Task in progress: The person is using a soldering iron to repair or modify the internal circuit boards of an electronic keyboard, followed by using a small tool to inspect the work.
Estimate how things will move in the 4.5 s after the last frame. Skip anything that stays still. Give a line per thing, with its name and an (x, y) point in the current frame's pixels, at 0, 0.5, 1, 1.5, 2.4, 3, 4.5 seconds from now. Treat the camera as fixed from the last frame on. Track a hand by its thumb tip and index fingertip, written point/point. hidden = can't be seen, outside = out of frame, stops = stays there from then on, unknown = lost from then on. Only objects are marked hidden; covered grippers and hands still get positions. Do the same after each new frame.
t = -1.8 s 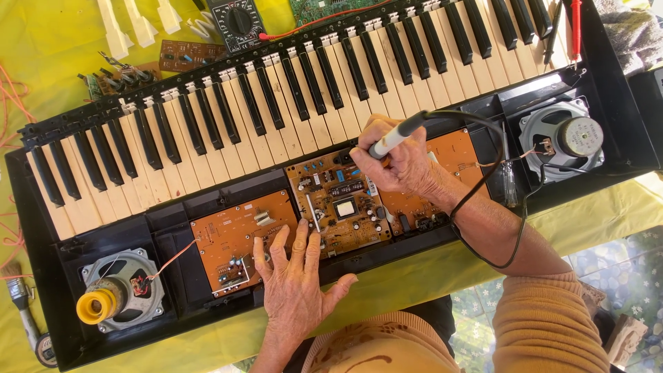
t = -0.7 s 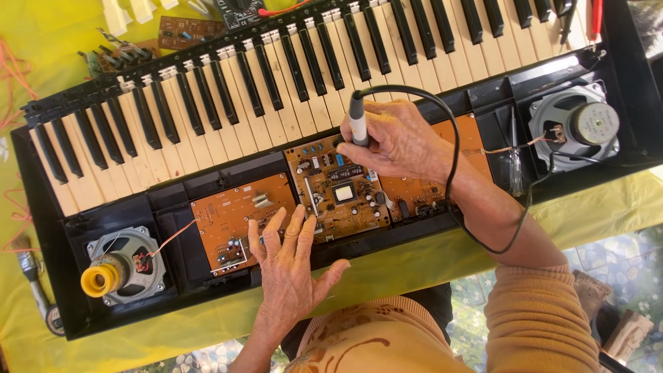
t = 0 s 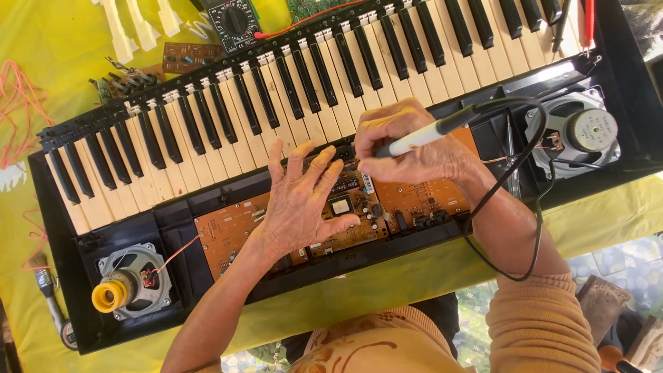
white and gray corded soldering iron: (414, 140) (376, 136) (369, 142) (381, 172) (393, 193) (402, 205) (415, 200)
left hand: (362, 220)/(337, 165) (351, 221)/(331, 176) (349, 222)/(328, 171) (351, 221)/(327, 171) (348, 215)/(328, 169) stops
right hand: (360, 167)/(373, 169) (351, 180)/(347, 165) (343, 176)/(346, 165) (343, 187)/(352, 177) (348, 190)/(353, 186) (360, 196)/(363, 199) (371, 196)/(376, 201)

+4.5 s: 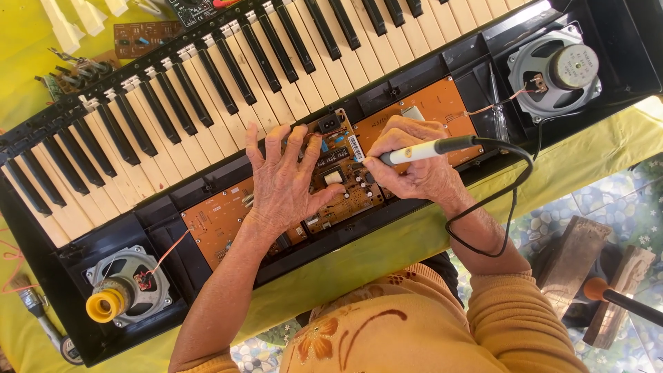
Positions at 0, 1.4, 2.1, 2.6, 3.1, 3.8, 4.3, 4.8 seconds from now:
white and gray corded soldering iron: (412, 153) (399, 155) (421, 156) (405, 163) (391, 167) (413, 160) (410, 151) (420, 148)
right hand: (366, 156)/(372, 160) (359, 155)/(368, 162) (374, 156)/(381, 165) (367, 163)/(372, 173) (361, 167)/(366, 173) (371, 165)/(380, 171) (371, 166)/(375, 169) (372, 158)/(381, 163)

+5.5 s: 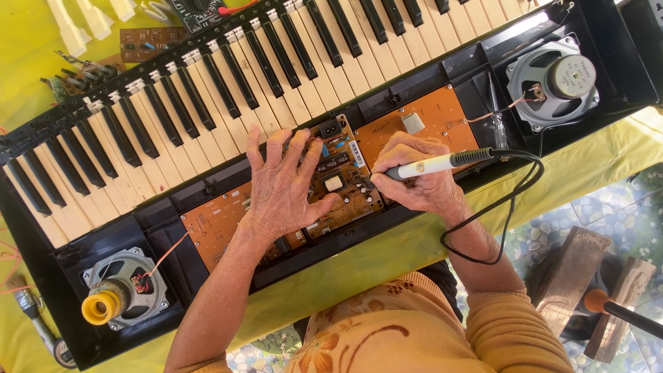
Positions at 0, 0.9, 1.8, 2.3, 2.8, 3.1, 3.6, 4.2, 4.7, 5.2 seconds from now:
white and gray corded soldering iron: (423, 167) (360, 189) (331, 172) (318, 151) (322, 148) (327, 149) (332, 123) (315, 146) (334, 146) (360, 122)
left hand: (334, 193)/(318, 144) (284, 159)/(300, 145) (279, 155)/(292, 140) (277, 154)/(289, 140) (277, 155)/(290, 142) (279, 153)/(289, 141) (264, 148)/(280, 136) (266, 147)/(279, 138) (271, 154)/(280, 146) (272, 161)/(278, 155)
right hand: (373, 172)/(377, 173) (320, 192)/(326, 193) (301, 181)/(315, 176) (294, 164)/(304, 166) (294, 158)/(311, 163) (298, 156)/(314, 163) (293, 145)/(303, 150) (286, 153)/(287, 156) (281, 154)/(307, 157) (302, 135)/(323, 142)

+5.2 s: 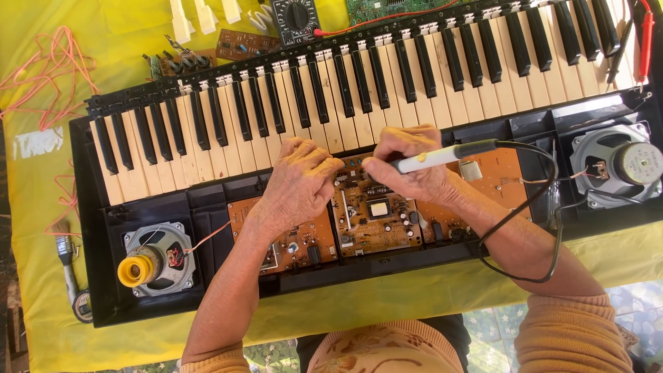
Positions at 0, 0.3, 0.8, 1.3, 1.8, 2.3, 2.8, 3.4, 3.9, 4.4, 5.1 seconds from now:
white and gray corded soldering iron: (426, 161) (422, 161) (408, 163) (416, 169) (403, 182) (406, 174) (414, 173) (419, 173) (414, 168) (425, 163) (456, 142)
left hand: (327, 176)/(335, 172) (335, 180)/(333, 175) (334, 178)/(330, 180) (331, 172)/(335, 170) (331, 174)/(336, 171) (331, 170)/(337, 170) (336, 171)/(344, 164) (337, 174)/(347, 168) (341, 172)/(356, 166) (342, 174)/(356, 168) (364, 177)/(380, 164)
right hand: (367, 160)/(384, 170) (368, 150)/(387, 164) (359, 150)/(378, 166) (367, 151)/(384, 165) (356, 161)/(374, 173) (362, 154)/(377, 169) (372, 152)/(389, 167) (375, 150)/(395, 167) (374, 144)/(394, 163) (380, 141)/(401, 162) (403, 130)/(433, 148)

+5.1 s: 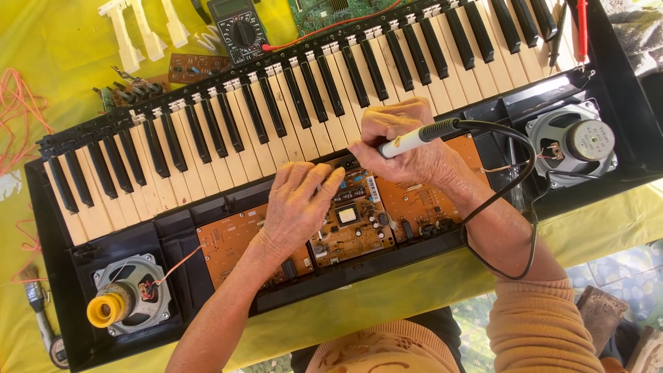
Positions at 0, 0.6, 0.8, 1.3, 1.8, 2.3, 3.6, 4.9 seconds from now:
white and gray corded soldering iron: (402, 144) (386, 138) (388, 136) (388, 135) (392, 129) (385, 131) (373, 166) (371, 167)
right hand: (350, 138)/(382, 152) (357, 136)/(385, 145) (357, 135)/(384, 145) (359, 135)/(386, 142) (359, 125)/(393, 139) (361, 125)/(388, 138) (343, 155)/(369, 165) (343, 154)/(370, 167)

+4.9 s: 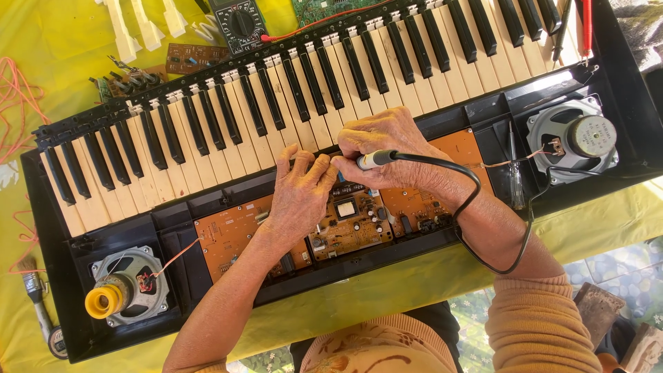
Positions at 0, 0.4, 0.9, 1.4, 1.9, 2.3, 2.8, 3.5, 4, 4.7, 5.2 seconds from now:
white and gray corded soldering iron: (369, 162) (364, 171) (368, 169) (366, 168) (362, 172) (370, 166) (362, 172) (362, 167) (360, 164) (435, 216) (473, 245)
left hand: (326, 176)/(332, 165) (326, 175)/(331, 169) (327, 175)/(331, 172) (328, 175)/(330, 173) (327, 176)/(329, 173) (325, 176)/(330, 172) (327, 175)/(329, 173) (331, 182)/(329, 175) (347, 189)/(330, 178) (342, 180)/(339, 171) (328, 250)/(336, 245)
right hand: (341, 148)/(367, 161) (338, 154)/(364, 167) (341, 155)/(368, 169) (337, 155)/(365, 167) (335, 161)/(361, 173) (343, 164)/(369, 167) (345, 166)/(367, 169) (332, 167)/(368, 168) (332, 173)/(362, 172) (377, 211)/(404, 219) (407, 220)/(424, 234)

